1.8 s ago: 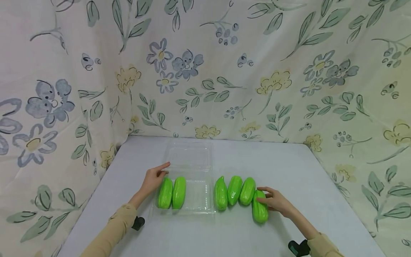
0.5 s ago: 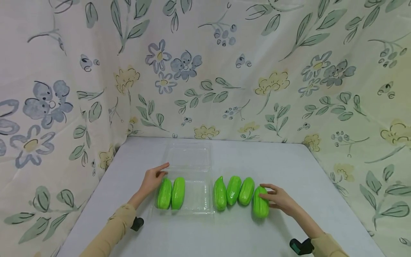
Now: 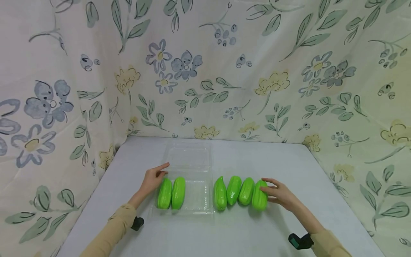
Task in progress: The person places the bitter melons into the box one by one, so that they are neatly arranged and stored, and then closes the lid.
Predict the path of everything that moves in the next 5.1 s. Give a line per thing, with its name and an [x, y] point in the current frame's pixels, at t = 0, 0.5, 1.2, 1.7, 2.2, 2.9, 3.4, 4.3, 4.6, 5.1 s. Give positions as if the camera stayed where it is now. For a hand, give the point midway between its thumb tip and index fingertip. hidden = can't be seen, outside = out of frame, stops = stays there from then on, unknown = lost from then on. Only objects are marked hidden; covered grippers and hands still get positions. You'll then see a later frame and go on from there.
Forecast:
green bitter melon: [259, 196] [258, 186] [248, 180] [237, 181] [226, 182] [216, 185] [210, 185] [198, 189] [195, 191] [193, 193]
right hand: [262, 185] [263, 176] [255, 171] [244, 172] [234, 172] [221, 174] [215, 174] [201, 179] [197, 182] [193, 184]

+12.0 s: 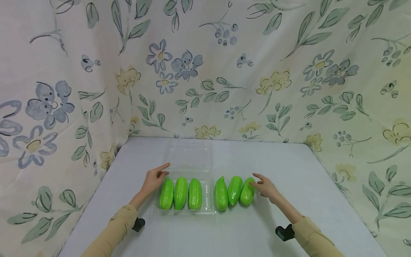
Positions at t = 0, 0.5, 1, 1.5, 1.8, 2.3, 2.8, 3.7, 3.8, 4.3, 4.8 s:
green bitter melon: [247, 191] [248, 192] [248, 192] [248, 192] [248, 193] [248, 194] [252, 187] [249, 175] [248, 174] [238, 172] [228, 175]
right hand: [252, 180] [249, 184] [248, 184] [249, 184] [250, 185] [250, 185] [254, 180] [253, 167] [251, 166] [243, 163] [231, 167]

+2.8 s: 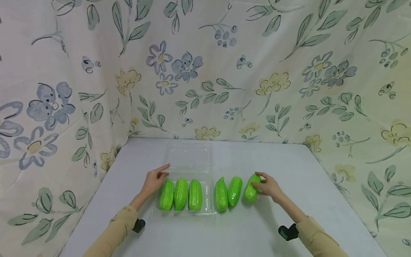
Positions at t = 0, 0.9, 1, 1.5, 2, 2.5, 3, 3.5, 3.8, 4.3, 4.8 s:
green bitter melon: [252, 188] [249, 175] [248, 174] [238, 172] [228, 175] [217, 181] [208, 190] [208, 192] stops
right hand: [254, 180] [252, 168] [251, 167] [243, 164] [231, 168] [218, 174] [209, 182] [207, 185] [205, 187] [203, 191] [205, 188]

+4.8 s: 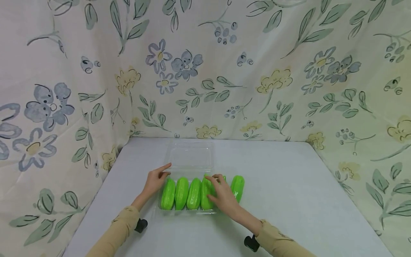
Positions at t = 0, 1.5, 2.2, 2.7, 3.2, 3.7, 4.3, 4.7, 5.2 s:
right hand: [206, 188] [210, 188] [225, 192] [236, 186] [244, 178] [243, 174] [239, 179] stops

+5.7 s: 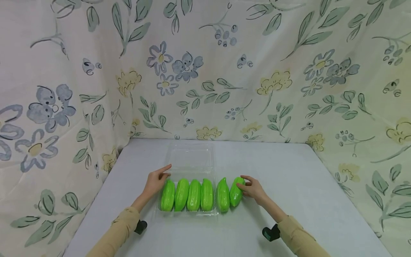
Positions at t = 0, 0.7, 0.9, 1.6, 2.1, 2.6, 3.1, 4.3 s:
green bitter melon: [236, 192] [238, 192] [240, 190] [241, 181] [235, 176] [224, 178] [216, 181] [194, 190]
right hand: [239, 183] [242, 183] [243, 181] [246, 172] [241, 167] [229, 169] [219, 171] [197, 178]

